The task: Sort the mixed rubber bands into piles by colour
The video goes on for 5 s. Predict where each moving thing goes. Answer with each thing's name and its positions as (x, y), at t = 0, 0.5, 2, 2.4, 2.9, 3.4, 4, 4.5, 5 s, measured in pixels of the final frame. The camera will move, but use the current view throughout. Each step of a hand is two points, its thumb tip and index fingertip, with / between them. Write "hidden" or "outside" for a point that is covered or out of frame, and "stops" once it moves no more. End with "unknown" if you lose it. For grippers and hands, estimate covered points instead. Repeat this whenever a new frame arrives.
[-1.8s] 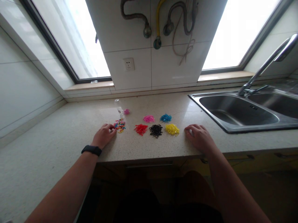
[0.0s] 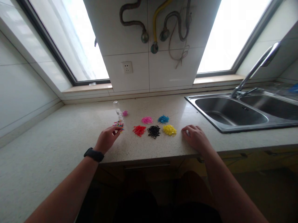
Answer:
red rubber band: (122, 129) (141, 138) (147, 146) (144, 138) (136, 131) hidden hidden hidden hidden
left hand: (121, 131)/(122, 129) (140, 140)/(139, 139) (145, 148)/(143, 146) (141, 142)/(143, 139) (133, 140)/(137, 132) (133, 140)/(136, 134) (131, 141)/(135, 135) (132, 142)/(138, 136) (132, 145)/(137, 141)

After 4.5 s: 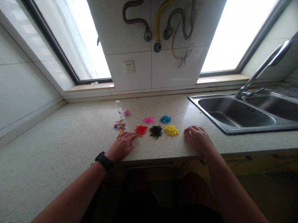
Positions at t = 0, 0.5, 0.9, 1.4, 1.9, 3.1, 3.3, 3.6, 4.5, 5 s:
blue rubber band: hidden hidden hidden hidden hidden (167, 125) (168, 125) (168, 126) (173, 121) (171, 118)
right hand: (188, 133)/(186, 132) (187, 133)/(184, 131) (158, 127)/(151, 124) (132, 131)/(127, 131) (134, 133)/(128, 132) (169, 127)/(168, 126) (171, 127)/(171, 126) (171, 127)/(170, 126) (175, 123)/(176, 121) (174, 118)/(172, 117)

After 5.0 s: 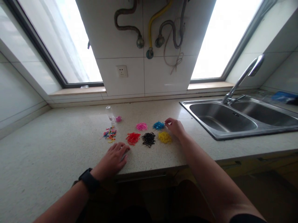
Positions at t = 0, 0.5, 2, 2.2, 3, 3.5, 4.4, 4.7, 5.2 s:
pink rubber band: hidden hidden hidden hidden (130, 138) (132, 140) (136, 121) (139, 122) hidden
left hand: (126, 156)/(130, 151) (126, 156)/(130, 150) (99, 137)/(99, 137) (99, 135)/(98, 135) (130, 143)/(129, 145) (131, 143)/(130, 143) (135, 122)/(136, 123) (139, 121)/(138, 122) (141, 122)/(141, 122)
right hand: (166, 123)/(165, 122) (167, 123)/(165, 121) (174, 119)/(171, 118) (174, 119)/(171, 118) (173, 119)/(170, 118) stops

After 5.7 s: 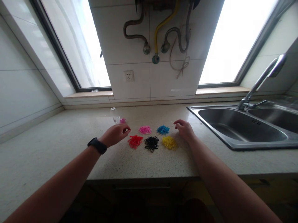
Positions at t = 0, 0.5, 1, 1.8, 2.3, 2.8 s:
yellow rubber band: hidden hidden hidden (116, 139) (118, 138) (149, 130)
left hand: (129, 131)/(130, 131) (101, 131)/(103, 131) stops
right hand: (177, 125)/(174, 124) (178, 124)/(175, 124) (175, 123)/(173, 122) (114, 143)/(119, 139) (118, 139)/(122, 139) (151, 131)/(152, 131)

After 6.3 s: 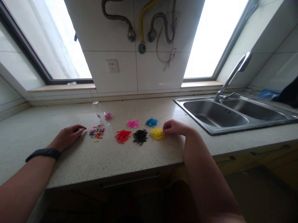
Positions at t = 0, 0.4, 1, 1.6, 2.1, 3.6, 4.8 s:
red rubber band: hidden hidden hidden (92, 130) (94, 127) (118, 129) (122, 136)
right hand: (164, 133)/(164, 133) (163, 124)/(163, 126) (164, 114)/(165, 117) stops

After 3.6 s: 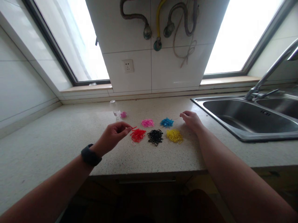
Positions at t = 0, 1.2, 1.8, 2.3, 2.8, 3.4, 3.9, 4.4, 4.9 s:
red rubber band: (134, 128) (138, 135) (134, 132) hidden hidden hidden hidden hidden hidden
pale pink rubber band: hidden hidden (133, 144) (133, 144) (133, 144) (133, 144) (133, 143) (152, 114) (170, 105)
left hand: (131, 130)/(131, 130) (137, 138)/(137, 136) (132, 134)/(132, 133) (130, 137)/(132, 135) (129, 135)/(131, 133) stops
right hand: (180, 114)/(180, 117) (180, 115)/(180, 117) (180, 115)/(179, 117) (180, 115)/(179, 117) (167, 119)/(166, 120) (134, 147)/(136, 145) (134, 144)/(137, 145) (153, 115)/(153, 115) (173, 106)/(172, 107)

